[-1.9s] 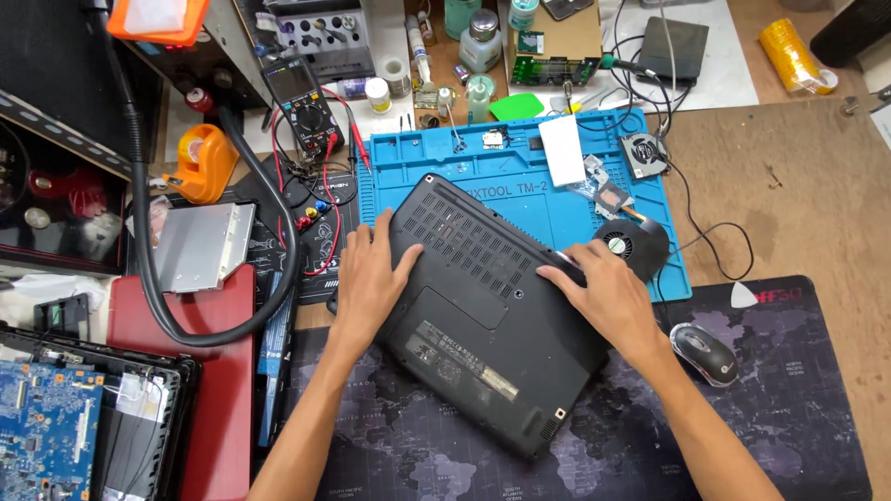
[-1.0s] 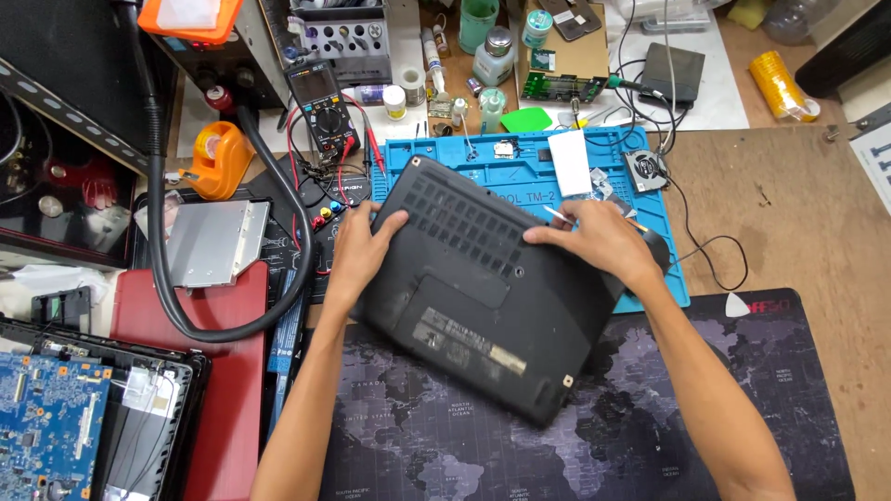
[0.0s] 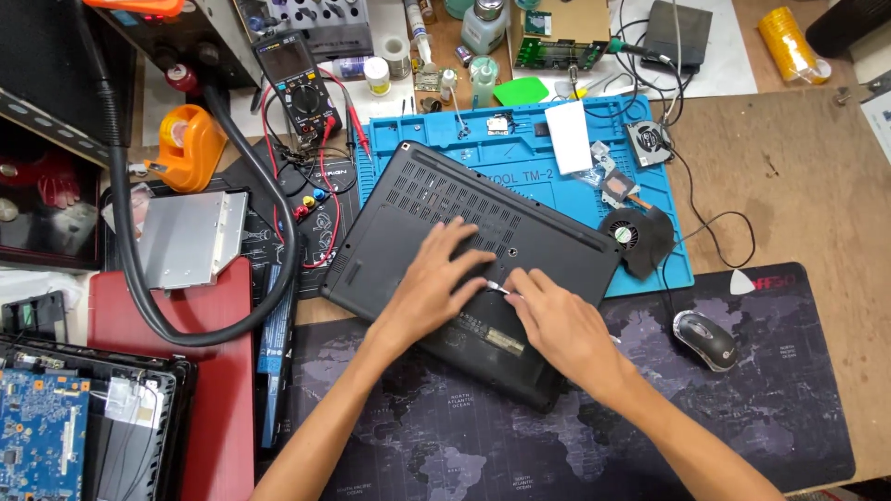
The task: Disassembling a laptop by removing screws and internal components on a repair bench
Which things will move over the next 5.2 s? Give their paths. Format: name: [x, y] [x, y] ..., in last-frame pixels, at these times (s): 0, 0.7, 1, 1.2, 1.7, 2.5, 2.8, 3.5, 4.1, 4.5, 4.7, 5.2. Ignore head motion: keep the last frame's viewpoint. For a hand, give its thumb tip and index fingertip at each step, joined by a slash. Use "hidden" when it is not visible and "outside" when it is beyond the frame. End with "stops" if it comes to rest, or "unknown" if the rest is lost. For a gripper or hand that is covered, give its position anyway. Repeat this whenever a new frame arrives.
black L-shaped laptop access cover: [404, 257] [404, 257] [404, 257] [404, 257] [415, 253] [415, 249] [412, 247] [421, 246] [456, 231] [477, 256] [482, 259] [544, 255]
thin metal pry tool: [504, 291] [508, 300] [507, 298] [507, 298] [523, 288] [526, 274] [515, 271] [522, 260] [590, 257] [642, 255] [636, 271] [622, 313]
left hand: [485, 280]/[494, 258] [493, 294]/[501, 268] [494, 290]/[502, 263] [496, 293]/[504, 257] [497, 292]/[505, 250] [500, 287]/[502, 247] [499, 287]/[502, 242] [404, 278]/[395, 233] [415, 274]/[407, 242] [429, 249]/[429, 213] [447, 235]/[446, 205] [536, 199]/[538, 213]
right hand: [512, 301]/[510, 295] [505, 302]/[514, 306] [501, 301]/[518, 308] [501, 301]/[518, 307] [510, 285]/[520, 291] [516, 274]/[511, 271] [501, 275]/[493, 270] [505, 263]/[495, 272] [550, 271]/[530, 264] [604, 259]/[603, 254] [583, 272]/[602, 232] [600, 338]/[602, 287]

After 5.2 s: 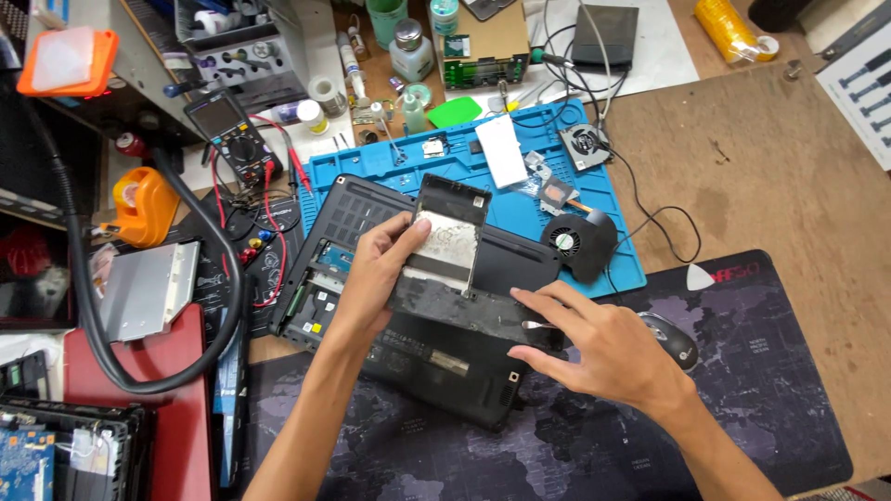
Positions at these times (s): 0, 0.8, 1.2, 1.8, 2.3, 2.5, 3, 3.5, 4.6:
black L-shaped laptop access cover: [455, 274] [690, 124] [679, 127] [670, 131] stops
thin metal pry tool: [537, 326] [744, 180] [727, 151] [715, 165] [536, 223] [504, 235] [445, 221] [404, 208] [174, 74]
left hand: [431, 222]/[439, 235] [533, 183]/[574, 198] [547, 194]/[577, 210] [526, 208]/[550, 206] [525, 224]/[530, 214] [495, 235]/[497, 235] [385, 231]/[394, 231] [361, 251]/[368, 244] [281, 197]/[300, 179]
right hand: [518, 353]/[516, 301] [698, 186]/[716, 175] [672, 172]/[704, 188] [689, 169]/[712, 163] [553, 227]/[542, 227] [518, 238]/[508, 238] [510, 216]/[499, 205] [445, 166]/[453, 155] [189, 64]/[197, 68]

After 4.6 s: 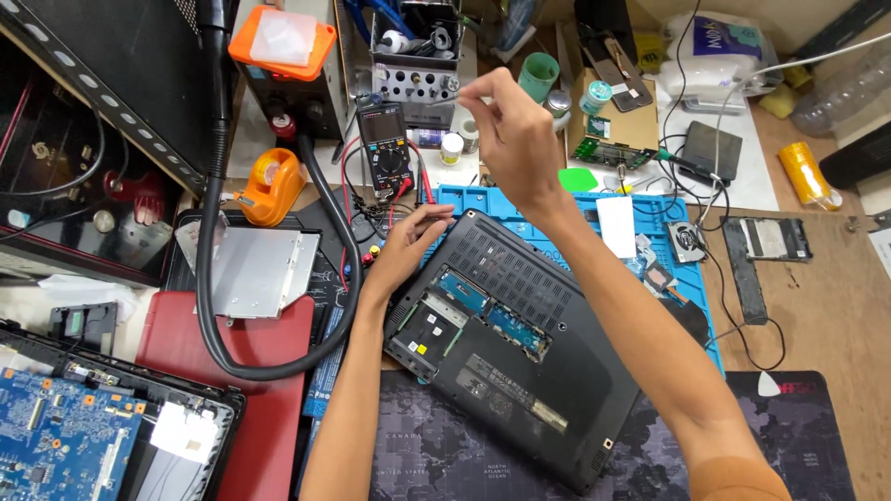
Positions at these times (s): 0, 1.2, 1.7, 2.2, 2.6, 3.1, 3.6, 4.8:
blue-handled screwdriver: [373, 99] [367, 100] [377, 98] [521, 136] [560, 216] [514, 230] [402, 306] [377, 310]
left hand: [446, 223]/[457, 209] [446, 221]/[455, 213] [446, 220]/[457, 210] [448, 221]/[459, 207] [450, 227]/[464, 212] [374, 313]/[385, 279] [369, 348]/[345, 310] [384, 342]/[378, 320]
right hand: [464, 98]/[468, 103] [374, 111]/[363, 86] [383, 100]/[377, 92] [541, 143]/[540, 130] [575, 215]/[591, 210] [531, 221]/[577, 201] [405, 318]/[422, 295] [382, 313]/[378, 298]

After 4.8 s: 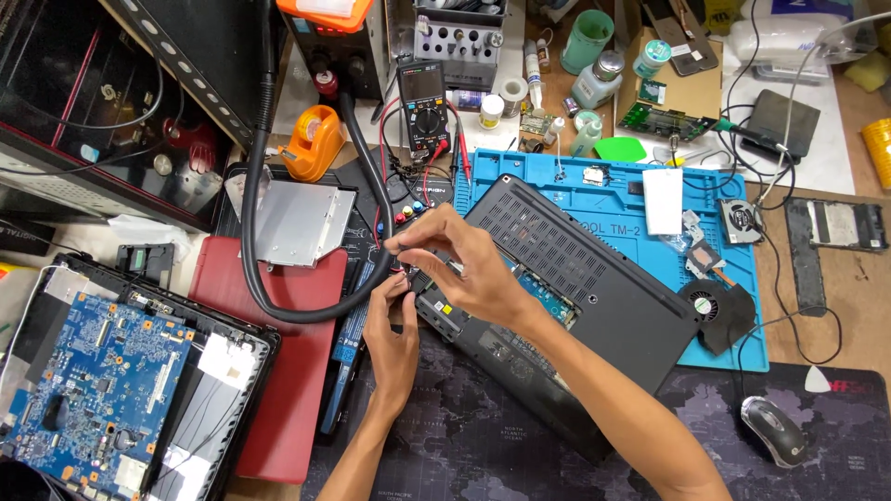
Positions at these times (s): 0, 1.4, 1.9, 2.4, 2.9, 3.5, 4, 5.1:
black laptop: [551, 316] [551, 316] [551, 316] [551, 316] [551, 316] [551, 316] [548, 315] [563, 337]
blue-handled screwdriver: [401, 259] [402, 256] [400, 270] [388, 272] [392, 266] [426, 240] [651, 275] [693, 385]
left hand: [408, 296]/[403, 273] [410, 293]/[409, 285] [410, 294]/[406, 287] [409, 299]/[401, 286] [412, 295]/[410, 288] [409, 293]/[409, 291] [434, 276]/[429, 280] [485, 232]/[480, 243]
right hand: [404, 259]/[401, 243] [405, 265]/[405, 247] [400, 278]/[401, 254] [384, 283]/[375, 267] [401, 273]/[392, 253] [424, 256]/[424, 219] [628, 289]/[641, 263] [661, 385]/[695, 348]

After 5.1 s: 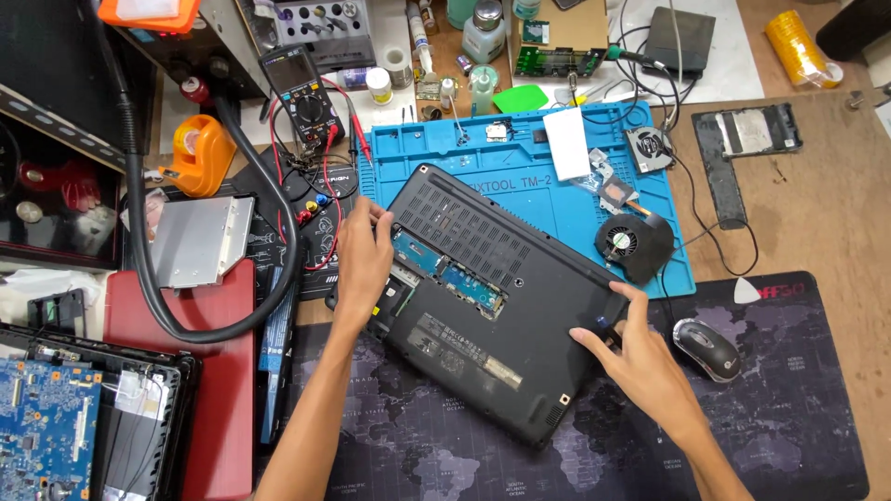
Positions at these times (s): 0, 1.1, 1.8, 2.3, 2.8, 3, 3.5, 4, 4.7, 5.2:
blue-handled screwdriver: [610, 326] [491, 219] [492, 219] [492, 218] [505, 211] [516, 208] [611, 203] [591, 218] [590, 198] [590, 205]
left hand: [386, 215]/[384, 226] [398, 166]/[395, 168] [391, 171]/[401, 165] [394, 173]/[402, 172] [417, 180]/[407, 176] [421, 186]/[410, 175] [445, 200]/[438, 175] [551, 246]/[555, 234] stops
right hand: [577, 331]/[611, 288] [472, 229]/[482, 208] [474, 226]/[481, 211] [476, 224]/[480, 210] [509, 214]/[479, 196] [525, 205]/[494, 188] [631, 195]/[694, 168] [589, 213]/[633, 194] [591, 189]/[618, 169] [593, 190]/[622, 180]

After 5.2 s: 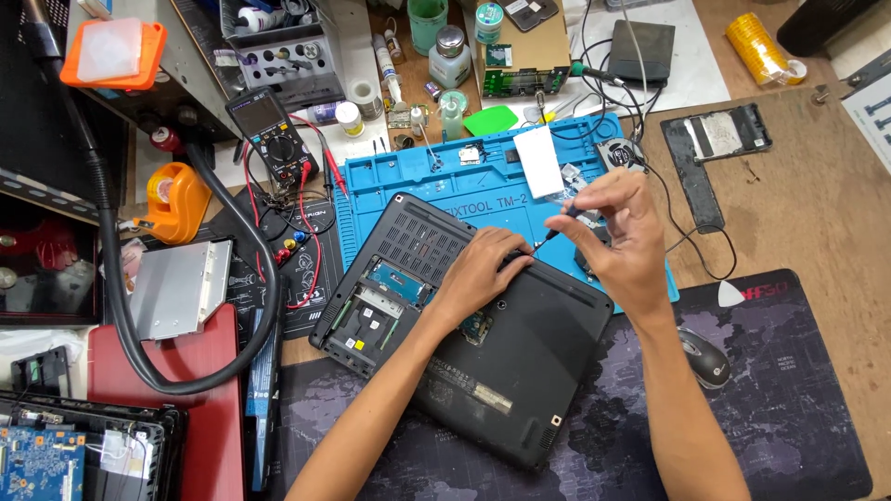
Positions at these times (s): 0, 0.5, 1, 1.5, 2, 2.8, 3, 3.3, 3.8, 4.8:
right hand: [557, 215]/[584, 203] [557, 208]/[581, 197] [561, 207]/[573, 193] [558, 208]/[576, 193] [561, 209]/[578, 193] [555, 216]/[574, 195] [560, 216]/[575, 198] [558, 216]/[574, 198] [566, 207]/[580, 192] [562, 208]/[577, 187]

